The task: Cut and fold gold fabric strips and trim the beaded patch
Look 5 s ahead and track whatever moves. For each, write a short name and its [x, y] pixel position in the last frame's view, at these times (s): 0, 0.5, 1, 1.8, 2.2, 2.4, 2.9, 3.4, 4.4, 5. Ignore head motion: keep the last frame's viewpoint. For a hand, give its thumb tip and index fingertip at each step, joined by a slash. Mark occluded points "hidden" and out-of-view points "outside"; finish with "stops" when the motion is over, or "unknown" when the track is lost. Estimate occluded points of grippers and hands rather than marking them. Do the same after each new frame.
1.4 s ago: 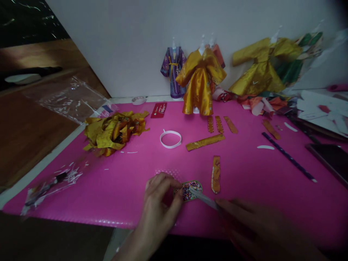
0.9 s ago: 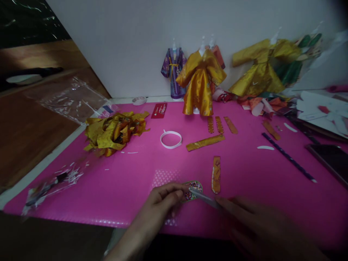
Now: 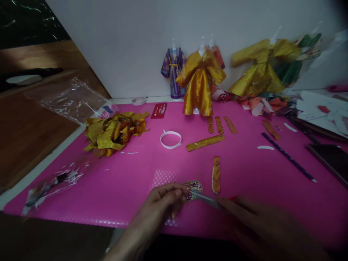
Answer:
red-handled scissors: [220, 207] [220, 207] [220, 207] [220, 207] [232, 197] [249, 197] [250, 204] [248, 202] stops
green oval tray of colorful beads: [188, 191] [188, 191] [188, 191] [189, 191] [188, 192] [189, 190] [186, 184] stops
left hand: [185, 190]/[191, 192] [186, 193]/[192, 193] [187, 193]/[192, 193] [186, 193]/[191, 194] [184, 190]/[188, 192] [186, 198]/[192, 188] [186, 193]/[192, 183] [206, 205]/[215, 204] [209, 208]/[217, 209] [209, 209]/[217, 211]
right hand: [242, 216]/[218, 200] [241, 216]/[217, 202] [244, 217]/[219, 202] [243, 218]/[217, 202] [251, 213]/[230, 196] [264, 209]/[243, 196] [263, 213]/[247, 210] [264, 210]/[244, 204] [262, 214]/[242, 204] [261, 214]/[241, 206]

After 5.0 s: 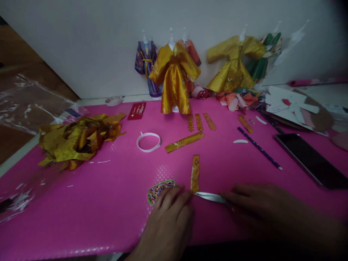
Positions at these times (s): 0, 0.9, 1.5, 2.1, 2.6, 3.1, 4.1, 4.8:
red-handled scissors: [225, 201] [226, 201] [232, 192] [241, 186] [244, 186] stops
green oval tray of colorful beads: [162, 192] [162, 192] [162, 192] [163, 191] [162, 191] [170, 204] [181, 221] [177, 212]
left hand: [187, 216]/[196, 216] [185, 212]/[197, 213] [183, 215]/[192, 214] [171, 208]/[182, 202] [161, 199]/[167, 188] [163, 216]/[171, 201] [168, 236]/[179, 223] [169, 231]/[183, 216]
right hand: [238, 210]/[220, 205] [240, 208]/[223, 205] [241, 202]/[225, 187] [244, 194]/[235, 181] [248, 196]/[241, 182] stops

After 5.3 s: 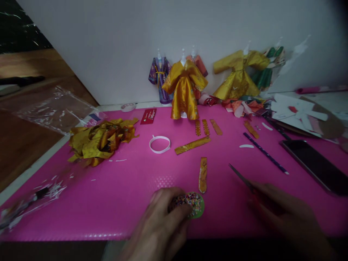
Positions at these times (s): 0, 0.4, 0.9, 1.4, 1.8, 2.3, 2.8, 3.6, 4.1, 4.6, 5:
red-handled scissors: [251, 188] [252, 188] [252, 188] [252, 188] [244, 209] hidden hidden [228, 226] [228, 222] [232, 209] [235, 199]
green oval tray of colorful beads: [186, 206] [186, 206] [187, 206] [187, 206] [189, 210] [190, 214] [190, 214] [189, 213] [187, 209] [176, 192] [174, 186]
left hand: [183, 218]/[196, 208] [181, 217]/[194, 209] [182, 220]/[196, 210] [184, 218]/[195, 210] [185, 222]/[194, 211] [188, 223]/[197, 212] [187, 222]/[197, 210] [186, 224]/[196, 209] [186, 217]/[194, 204] [174, 196]/[181, 188] [170, 194]/[180, 185]
right hand: [252, 198]/[247, 183] [253, 198]/[248, 183] [252, 198]/[247, 183] [253, 198]/[248, 183] [257, 221]/[240, 203] unknown

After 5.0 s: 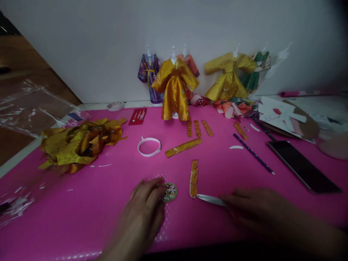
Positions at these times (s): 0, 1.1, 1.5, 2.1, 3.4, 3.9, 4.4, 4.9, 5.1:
red-handled scissors: [226, 204] [224, 203] [223, 203] hidden [232, 195] stops
green oval tray of colorful beads: [164, 194] [162, 193] [162, 193] [162, 193] [163, 194] [171, 207] [177, 220] stops
left hand: [159, 202]/[169, 192] [198, 226]/[196, 215] [199, 226]/[197, 215] [195, 225]/[196, 215] [161, 200]/[169, 189] [166, 217]/[173, 202] [169, 236]/[185, 227] [171, 236]/[184, 229] [172, 236]/[183, 232]

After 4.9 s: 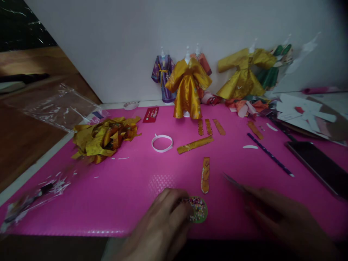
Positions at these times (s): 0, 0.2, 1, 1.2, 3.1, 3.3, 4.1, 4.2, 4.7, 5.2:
red-handled scissors: [248, 192] [248, 192] [248, 193] [248, 193] [229, 230] [229, 230] [230, 230] [230, 230] [230, 227] [230, 226]
left hand: [184, 222]/[196, 217] [185, 222]/[196, 220] [186, 221]/[197, 218] [185, 220]/[197, 208] [182, 221]/[195, 206] [182, 221]/[195, 207] [183, 222]/[197, 205] [184, 223]/[197, 206] [184, 223]/[195, 207] [185, 222]/[193, 211]
right hand: [250, 204]/[241, 185] [250, 204]/[241, 185] [251, 204]/[241, 187] [250, 205]/[242, 188] [245, 240]/[225, 229] [244, 239]/[224, 229] [247, 239]/[226, 229] [246, 239]/[225, 228] [251, 236]/[229, 227] [252, 236]/[229, 228]

